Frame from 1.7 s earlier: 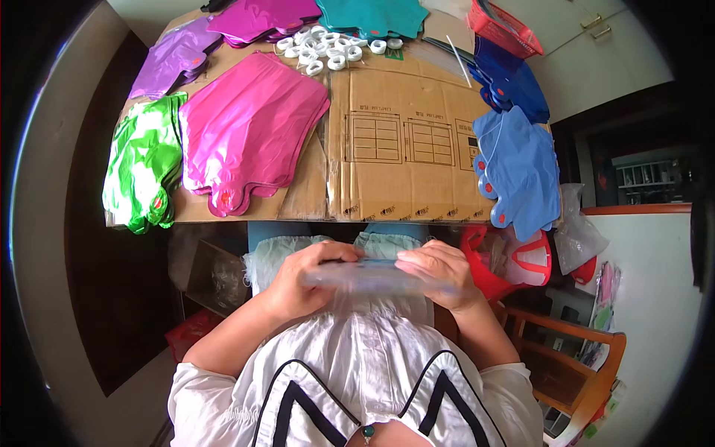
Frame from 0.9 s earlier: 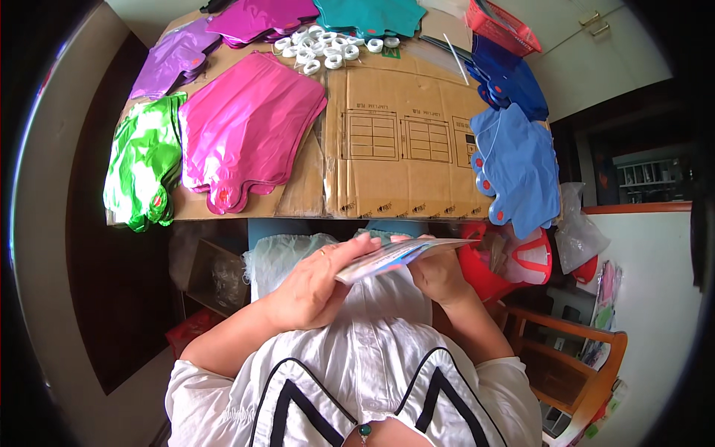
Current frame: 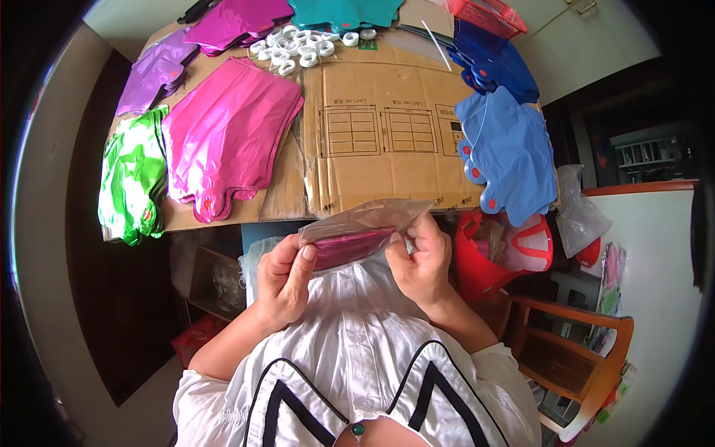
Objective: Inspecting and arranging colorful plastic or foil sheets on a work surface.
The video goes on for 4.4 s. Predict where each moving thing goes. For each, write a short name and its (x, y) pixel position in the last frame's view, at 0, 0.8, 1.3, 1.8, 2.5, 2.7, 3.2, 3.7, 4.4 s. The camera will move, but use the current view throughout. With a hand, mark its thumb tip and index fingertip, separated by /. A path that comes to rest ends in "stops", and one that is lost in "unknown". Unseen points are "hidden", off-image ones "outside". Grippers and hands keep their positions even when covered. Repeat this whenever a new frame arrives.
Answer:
printed cardboard backing card: (360, 229) (345, 270) (336, 259) (319, 240) (306, 200) (310, 209) (314, 206) (346, 174) (348, 178)
folded pink foil balloon: (352, 247) hidden hidden hidden hidden hidden hidden (350, 183) (356, 185)
clear plastic packaging bag: (360, 229) (345, 270) (336, 259) (319, 240) (306, 200) (310, 209) (314, 206) (346, 174) (348, 178)
left hand: (309, 246)/(319, 246) (296, 274)/(322, 249) (286, 252)/(310, 214) (256, 251)/(280, 217) (229, 233)/(240, 157) (234, 233)/(243, 163) (238, 219)/(230, 151) (323, 180)/(323, 145) (342, 195)/(356, 180)
right hand: (389, 236)/(397, 229) (382, 263)/(386, 249) (381, 258)/(380, 245) (362, 238)/(355, 219) (350, 193)/(359, 136) (360, 216)/(367, 147) (360, 185)/(365, 158) (401, 182)/(407, 157) (392, 225)/(402, 212)

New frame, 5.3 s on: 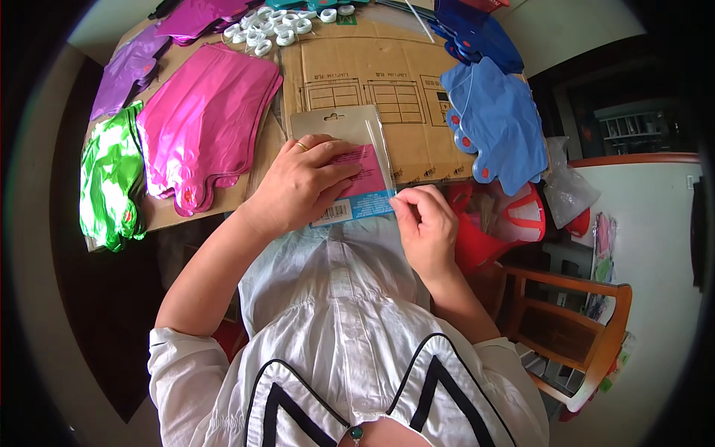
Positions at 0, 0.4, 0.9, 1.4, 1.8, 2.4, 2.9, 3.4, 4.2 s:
printed cardboard backing card: (344, 165) (347, 171) (352, 170) (350, 170) (354, 176) (359, 177) (356, 169) (361, 181) (373, 200)
folded pink foil balloon: (356, 171) (360, 177) (368, 175) (367, 174) (369, 181) (364, 185) (356, 174) (365, 187) (385, 212)
clear plastic packaging bag: (344, 165) (347, 171) (352, 170) (350, 170) (354, 176) (359, 177) (353, 164) (343, 158) (324, 113)
white plastic straw: (379, 156) (383, 163) (388, 161) (386, 158) (391, 165) (392, 160) (386, 149) (391, 157) (414, 182)
left hand: (342, 183)/(356, 166) (346, 188)/(360, 172) (351, 187)/(364, 170) (352, 189)/(365, 170) (354, 194)/(368, 174) (345, 177)/(357, 155) (325, 145)/(325, 123) (313, 145)/(334, 118) (359, 222)/(359, 197)
right hand: (395, 201)/(400, 195) (396, 241)/(407, 217) (382, 239)/(383, 232) (365, 229)/(362, 219) (384, 255)/(376, 244) (384, 226)/(375, 226) (378, 213)/(373, 214) (390, 220)/(393, 230) (404, 246)/(397, 237)

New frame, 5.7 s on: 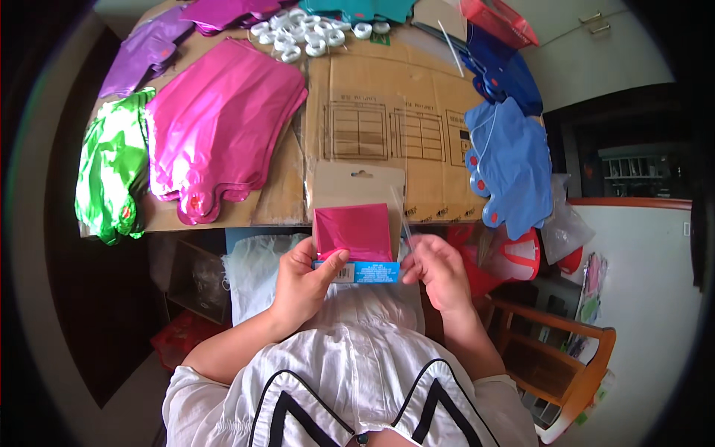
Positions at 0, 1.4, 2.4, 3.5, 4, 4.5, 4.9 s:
printed cardboard backing card: (357, 221) (358, 228) (360, 225) (368, 222) (372, 229) (364, 224) (359, 223)
folded pink foil balloon: (353, 232) (359, 251) (348, 239) (370, 230) (375, 238) (370, 233) (366, 233)
clear plastic packaging bag: (346, 134) (346, 134) (346, 134) (346, 134) (336, 137) (331, 138) (327, 141)
white plastic straw: (402, 219) (440, 127) stops
small white ribbon coil: (315, 48) (367, 220) hidden hidden hidden hidden hidden
left hand: (345, 251)/(347, 242) (342, 267)/(345, 252) (341, 251)/(341, 241) (349, 253)/(348, 255) (339, 217)/(344, 204) (343, 207)/(345, 197) (347, 216)/(361, 198)
right hand: (419, 245)/(407, 253) (378, 215)/(365, 210) (357, 238)/(356, 231) (387, 247)/(385, 247) (397, 248)/(394, 238) (386, 228)/(386, 225) (376, 232)/(378, 226)

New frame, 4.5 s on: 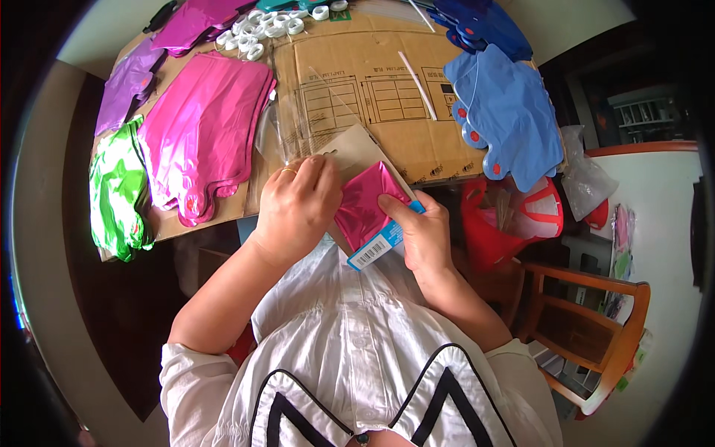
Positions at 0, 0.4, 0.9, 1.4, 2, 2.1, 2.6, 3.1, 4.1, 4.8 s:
printed cardboard backing card: (360, 197) (354, 196) (376, 208) (372, 215) (364, 217) (357, 218) (353, 211) (351, 214) (340, 206) (336, 209)
folded pink foil balloon: (368, 205) (363, 205) (383, 220) (380, 226) (371, 228) (365, 229) (362, 223) (359, 226) (352, 212) (340, 207)
clear plastic packaging bag: (307, 117) (302, 120) (322, 132) (320, 135) (309, 138) (303, 140) (310, 156) (306, 165) (285, 152) (290, 145)
left hand: (332, 181)/(330, 171) (336, 190)/(345, 169) (360, 193)/(369, 176) (363, 195)/(371, 182) (347, 205)/(359, 190) (337, 203)/(348, 188) (316, 220)/(338, 192) (312, 220)/(329, 201) (340, 218)/(340, 202) (312, 214)/(330, 203)
right hand: (383, 197)/(383, 194) (372, 202)/(374, 196) (395, 220)/(398, 213) (393, 224)/(396, 212) (381, 219)/(384, 203) (377, 223)/(377, 209) (374, 221)/(377, 206) (373, 221)/(373, 205) (377, 207)/(390, 189) (368, 236)/(344, 210)

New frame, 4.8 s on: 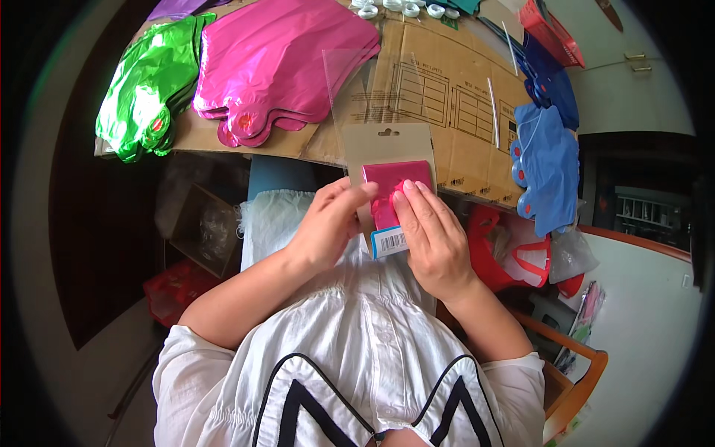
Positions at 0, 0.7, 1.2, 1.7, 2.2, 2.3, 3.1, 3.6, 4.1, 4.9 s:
printed cardboard backing card: (391, 188) (383, 169) (403, 163) (396, 161) (395, 149) (391, 151) (393, 147) (381, 185) (396, 188) (395, 173)
folded pink foil balloon: (397, 188) (389, 174) hidden hidden hidden hidden hidden (378, 189) (394, 191) (395, 176)
clear plastic packaging bag: (371, 110) (371, 111) (374, 113) (372, 116) (370, 120) (369, 122) (374, 127) (383, 133) (397, 140) (395, 140)
left hand: (369, 184)/(386, 180) (336, 172)/(356, 186) (333, 173)/(351, 187) (358, 175)/(369, 182) (356, 185)/(377, 194) (369, 177)/(386, 190) (385, 195)/(389, 195) (370, 195)/(376, 188) (389, 218)/(396, 200) (387, 214)/(398, 204)
right hand: (410, 225)/(401, 192) (419, 205)/(409, 179) (415, 167)/(410, 171) (407, 166)/(400, 168) (407, 150)/(402, 160) (406, 152)/(399, 162) (407, 145)/(402, 157) (392, 233)/(387, 194) (406, 222)/(407, 192) (407, 225)/(405, 204)

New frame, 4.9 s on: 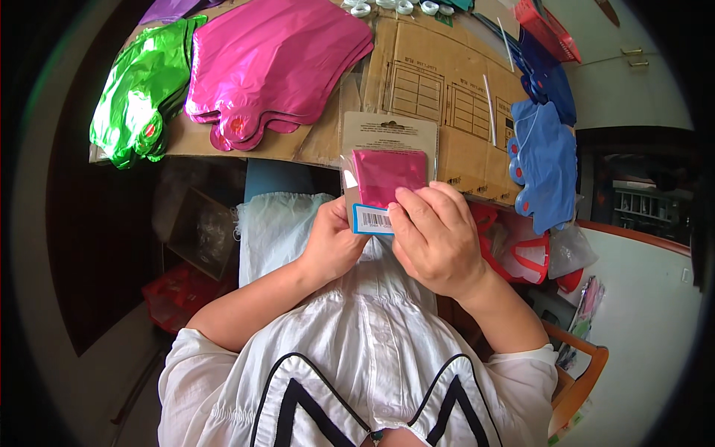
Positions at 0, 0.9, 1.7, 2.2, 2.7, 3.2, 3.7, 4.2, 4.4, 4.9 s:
printed cardboard backing card: (390, 173) (390, 149) (392, 145) (404, 154) (407, 159) (405, 156) (407, 155) (408, 155) (408, 153) (404, 150)
folded pink foil balloon: (390, 177) (393, 151) (393, 151) (404, 160) (406, 165) (404, 161) (406, 159) (407, 161) (407, 159) (405, 155)
clear plastic packaging bag: (390, 140) (389, 135) (392, 134) (405, 144) (409, 150) stops
left hand: (383, 215)/(394, 205) (381, 211)/(391, 202) (360, 194)/(374, 188) (368, 190)/(380, 196) (369, 187)/(381, 199) (365, 186)/(374, 192) (367, 184)/(376, 191) (369, 182)/(380, 189) (368, 181)/(378, 188) (374, 191)/(378, 184)
right hand: (403, 226)/(401, 205) (395, 210)/(394, 183) (396, 216)/(393, 186) (433, 202)/(454, 182) (432, 199)/(430, 193) (428, 196)/(421, 197) (444, 192)/(421, 196) (440, 200)/(424, 201) (432, 198)/(419, 199) (431, 192)/(413, 194)

